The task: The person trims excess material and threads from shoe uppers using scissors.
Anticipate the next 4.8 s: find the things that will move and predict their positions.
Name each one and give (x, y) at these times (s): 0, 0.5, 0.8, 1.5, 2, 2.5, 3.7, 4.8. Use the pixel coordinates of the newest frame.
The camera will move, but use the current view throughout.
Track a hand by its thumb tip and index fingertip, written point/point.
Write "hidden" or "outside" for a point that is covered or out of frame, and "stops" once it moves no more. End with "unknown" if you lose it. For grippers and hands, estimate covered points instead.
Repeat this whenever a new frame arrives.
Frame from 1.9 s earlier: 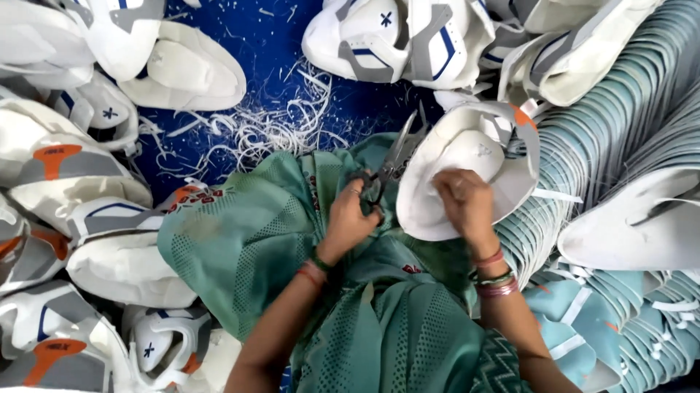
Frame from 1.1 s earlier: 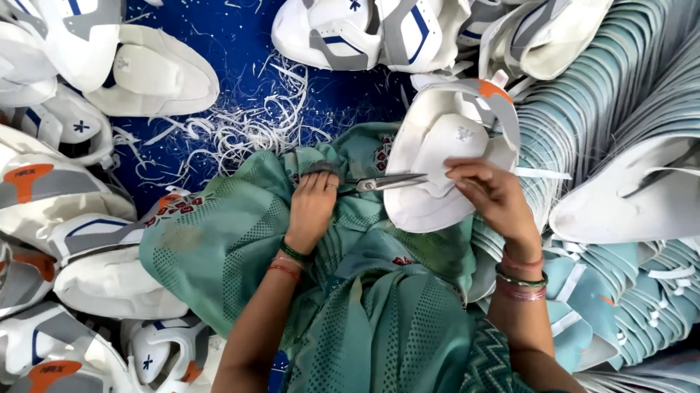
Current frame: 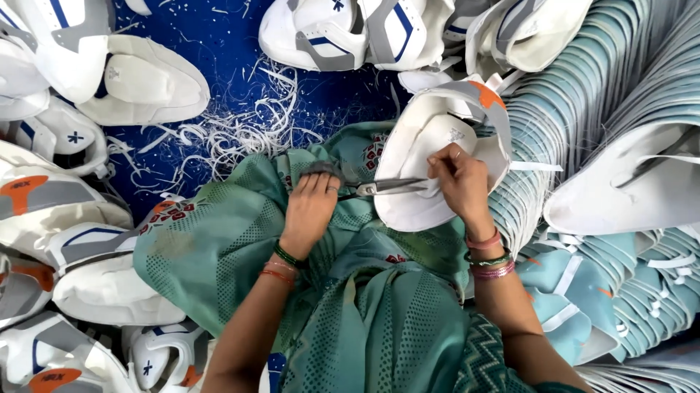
large metal scissors: (366, 189) (354, 137) (387, 101) (297, 178) (318, 197) (309, 195) (312, 197) (263, 195)
white shoe upper with grey and orange heel: (443, 154) (445, 154) (447, 154) (465, 57) (501, 41) (470, 55) (449, 81) (430, 101)
left hand: (329, 193)/(332, 181) (344, 177)/(329, 153) (410, 151)/(398, 140) (293, 227)/(271, 193) (299, 239)/(290, 216) (301, 242)/(280, 218) (303, 249)/(291, 227) (227, 231)/(211, 208)
right hand: (434, 159)/(435, 163) (430, 164)/(430, 165) (451, 265)/(445, 258) (452, 132)/(464, 106) (453, 124)/(466, 109) (446, 134)/(466, 106) (436, 152)/(453, 125) (431, 167)/(442, 137)

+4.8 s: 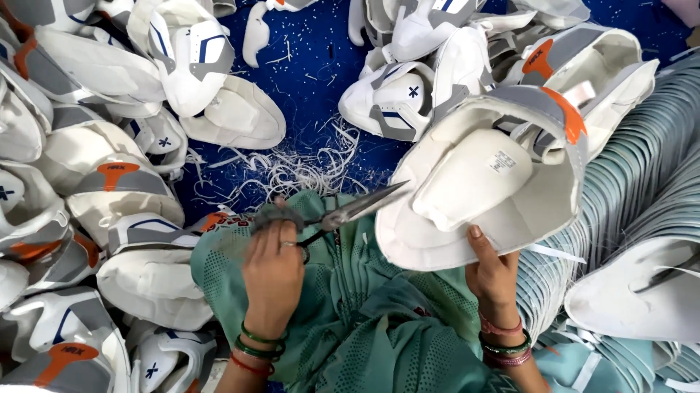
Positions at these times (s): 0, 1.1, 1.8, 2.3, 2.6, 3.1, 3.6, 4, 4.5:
large metal scissors: (332, 219) (349, 275) (322, 209) (339, 223) (390, 253) (309, 197) (342, 240) (348, 246) (306, 208)
white shoe upper with grey and orange heel: (483, 178) (474, 165) (421, 210) (426, 188) (442, 179) (390, 207) (456, 168) (438, 156) (373, 197)
left hand: (293, 242)/(289, 219) (309, 284)/(315, 270) (360, 243)/(349, 236) (333, 261)/(336, 240) (379, 317)/(388, 289) (371, 247)/(359, 224) (336, 276)/(341, 252) (347, 289)/(355, 272) (367, 247)/(353, 230)
right hand: (474, 232)/(488, 209) (531, 196)/(468, 203) (538, 206)/(472, 182) (475, 204)/(467, 182) (448, 226)/(452, 202) (410, 296)/(406, 223) (413, 245)/(412, 240) (400, 253)/(397, 235) (397, 294)/(387, 268)

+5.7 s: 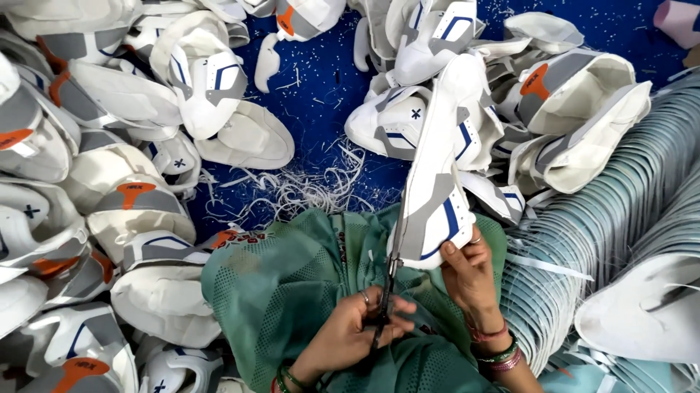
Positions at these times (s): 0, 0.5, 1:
large metal scissors: (393, 264) (336, 235) (288, 213)
white shoe upper with grey and orange heel: (435, 180) (455, 213) (382, 239)
left hand: (396, 327)/(395, 314) (376, 292)/(370, 276) (300, 265)/(309, 247)
right hand: (446, 244)/(449, 226) (473, 232)/(454, 238) (426, 249)/(432, 246)

